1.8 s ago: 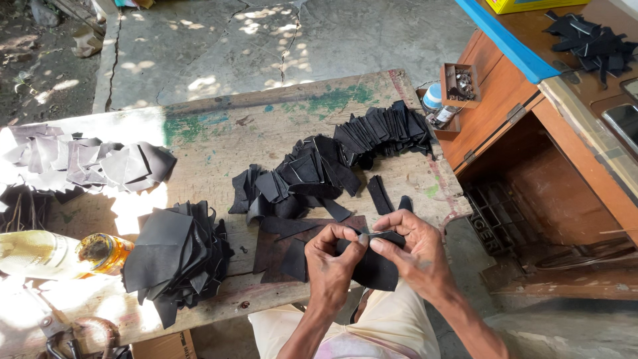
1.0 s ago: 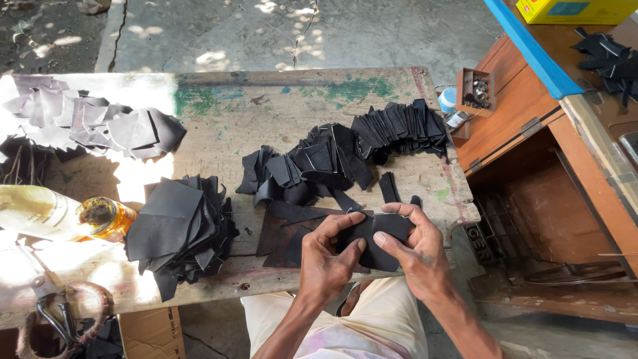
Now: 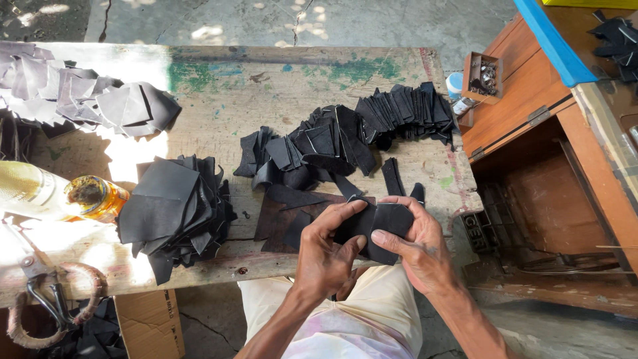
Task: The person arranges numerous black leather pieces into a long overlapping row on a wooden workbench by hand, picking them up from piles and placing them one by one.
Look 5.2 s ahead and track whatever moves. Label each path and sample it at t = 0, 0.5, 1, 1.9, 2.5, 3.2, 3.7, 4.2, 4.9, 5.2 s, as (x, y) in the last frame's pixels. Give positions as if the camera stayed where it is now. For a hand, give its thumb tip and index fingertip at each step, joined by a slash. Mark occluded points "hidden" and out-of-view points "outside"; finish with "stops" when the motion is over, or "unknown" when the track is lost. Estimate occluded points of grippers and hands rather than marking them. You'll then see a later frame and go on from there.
rounded black leather panel: (377, 229) (370, 225) (364, 234) (351, 235) (92, 97) (129, 110) stops
long black leather strip: hidden hidden hidden hidden hidden hidden hidden (365, 93) (353, 154) (327, 144)
left hand: (363, 240)/(365, 205) (358, 229)/(342, 213) (357, 236)/(344, 205) (321, 240)/(323, 207) (120, 109)/(105, 113) (314, 141)/(313, 132) (323, 144)/(318, 132) (344, 110)/(342, 108) (328, 165)/(328, 164) (296, 164)/(300, 159)
right hand: (376, 237)/(382, 203) (376, 215)/(379, 215) (366, 231)/(363, 227) (374, 228)/(370, 220) (397, 257)/(395, 243) (366, 224)/(370, 211) (364, 176)/(369, 157) (410, 178)/(414, 171) (365, 195)/(367, 178) (380, 209)/(371, 193)

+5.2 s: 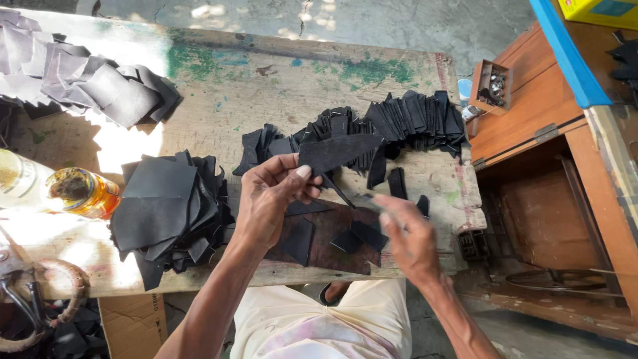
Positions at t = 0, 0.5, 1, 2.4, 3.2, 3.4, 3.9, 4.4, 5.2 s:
angular black leather piece: (297, 241) (297, 241) hidden (286, 202) (300, 204) (349, 219) (404, 198) (406, 203) (405, 203)
tapered black leather piece: (371, 203) (366, 228) (400, 241) (393, 230) (376, 222) (411, 216) (439, 198) (435, 205) (432, 208)
long black leather strip: (339, 152) (322, 152) (312, 155) stops
left hand: (302, 169)/(307, 164) (296, 163)/(282, 146) (353, 216)/(368, 200) (288, 210)/(279, 184) (311, 228)/(306, 195) (356, 238)/(355, 207) (395, 222)/(399, 190) (396, 226)/(405, 189) (401, 231)/(407, 188)
right hand: (384, 220)/(376, 202) (367, 237)/(372, 214) (396, 250)/(393, 241) (381, 227)/(384, 215) (364, 231)/(370, 215) (406, 226)/(407, 201) (435, 211)/(458, 184) (424, 223)/(426, 194) (421, 230)/(427, 194)

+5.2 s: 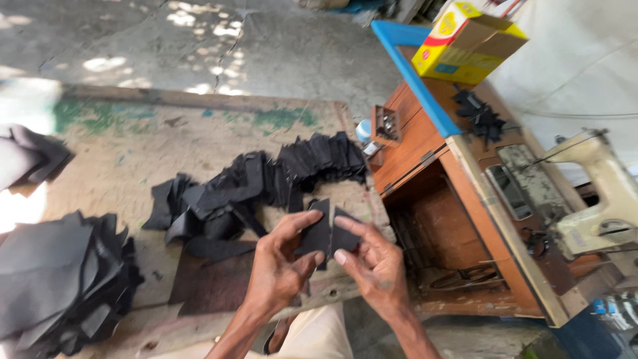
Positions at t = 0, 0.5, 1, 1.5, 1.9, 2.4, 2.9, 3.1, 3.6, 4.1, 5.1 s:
angular black leather piece: (316, 230) (315, 232) (313, 234) (307, 239) (299, 252) (299, 260) (300, 274) (299, 274) (298, 287) (293, 286) (291, 290)
tapered black leather piece: (346, 231) (346, 234) (342, 237) (334, 244) (327, 256) (327, 263) (326, 275) (324, 275) (321, 286) (317, 284) (312, 290)
left hand: (322, 258)/(321, 217) (322, 263)/(320, 219) (322, 264)/(317, 219) (313, 263)/(310, 228) (308, 269)/(308, 238) (306, 270)/(305, 244) (306, 271)/(304, 248) (304, 271)/(302, 249) (301, 264)/(297, 246) stops
right hand: (339, 253)/(340, 220) (339, 259)/(339, 222) (334, 261)/(336, 224) (327, 267)/(328, 233) (319, 275)/(319, 242) (318, 274)/(318, 248) (320, 267)/(322, 244) (319, 269)/(322, 248) (318, 271)/(318, 258) (313, 266)/(314, 256) (311, 268)/(310, 259)

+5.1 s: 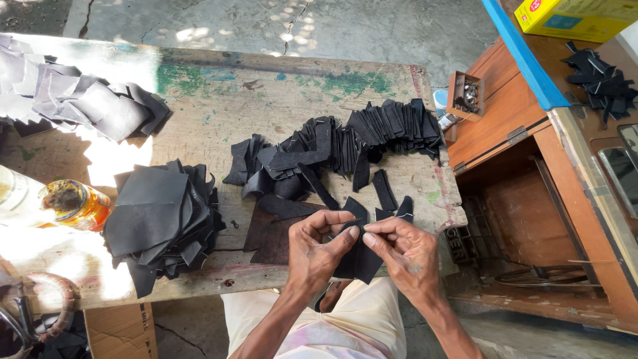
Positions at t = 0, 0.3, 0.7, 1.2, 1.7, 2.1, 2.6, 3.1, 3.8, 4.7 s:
angular black leather piece: (348, 254) (351, 248) (349, 249) (349, 233) (349, 240) (345, 215) (344, 214) (340, 213) (118, 109) (101, 104)
tapered black leather piece: (369, 258) (374, 251) (371, 253) (376, 238) (374, 240) (371, 219) (373, 219) (366, 220) (147, 121) (115, 121)
left hand: (357, 230)/(353, 217) (355, 228)/(352, 209) (356, 233)/(353, 212) (355, 228)/(349, 205) (353, 218)/(355, 218) (352, 203)/(353, 203) (356, 233)/(355, 227) (338, 243)/(334, 215) (123, 119)/(121, 114) (282, 144)/(289, 136)
right hand: (369, 237)/(368, 228) (373, 233)/(373, 217) (370, 236)/(370, 223) (371, 234)/(375, 205) (373, 228)/(371, 216) (370, 233)/(374, 215) (365, 238)/(370, 221) (358, 242)/(362, 225) (382, 267)/(384, 249) (360, 234)/(357, 224)

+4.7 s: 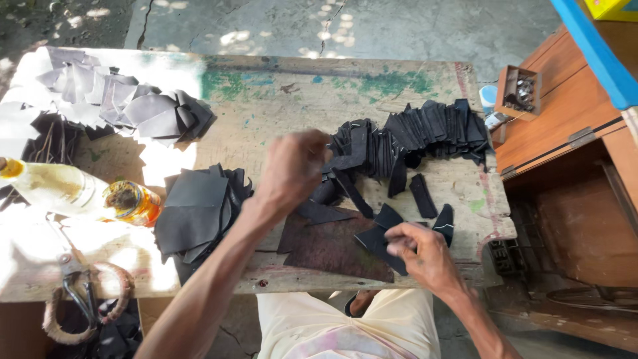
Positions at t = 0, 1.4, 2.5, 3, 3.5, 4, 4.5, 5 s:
small four-sided black leather piece: (371, 238) (382, 241) (393, 233) (393, 231) (392, 231) (394, 232) stops
slanted black leather piece: (393, 253) (396, 248) (425, 231) (426, 231) (426, 231) (426, 232) stops
left hand: (318, 148)/(326, 140) (367, 230)/(367, 220) (399, 248)/(401, 219) (401, 249)/(400, 214) (402, 249)/(399, 212) (403, 250)/(401, 212) (403, 247)/(401, 213) (406, 242)/(404, 216)
right hand: (395, 241)/(393, 230) (401, 257)/(405, 237) (421, 239)/(438, 216) (418, 247)/(423, 223) (418, 251)/(424, 220) (418, 251)/(425, 220) (414, 250)/(420, 221) (419, 251)/(425, 225)

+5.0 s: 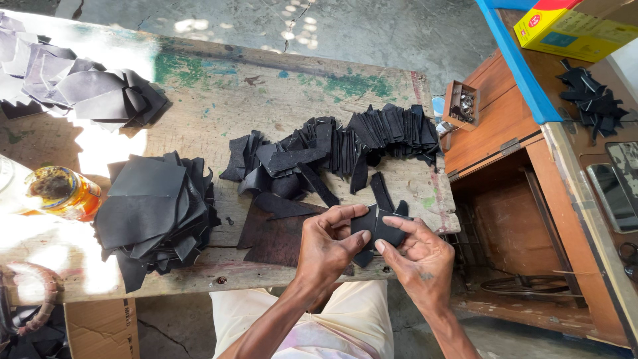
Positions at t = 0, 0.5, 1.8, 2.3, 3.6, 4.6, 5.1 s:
small four-sided black leather piece: (363, 225) (371, 237) (373, 240) (371, 244) (358, 244) (345, 223) (332, 229)
slanted black leather piece: (390, 228) (399, 233) (399, 237) (397, 241) (385, 242) (371, 225) (357, 226)
left hand: (369, 236)/(367, 210) (377, 234)/(377, 216) (382, 214)/(379, 203) (382, 219)/(376, 199) (370, 229)/(367, 210) (346, 221)/(344, 234) (331, 227)/(326, 248)
right hand: (380, 244)/(386, 219) (390, 240)/(394, 221) (399, 225)/(400, 214) (400, 227)/(405, 208) (380, 236)/(385, 211) (363, 232)/(355, 231) (344, 244)/(338, 240)

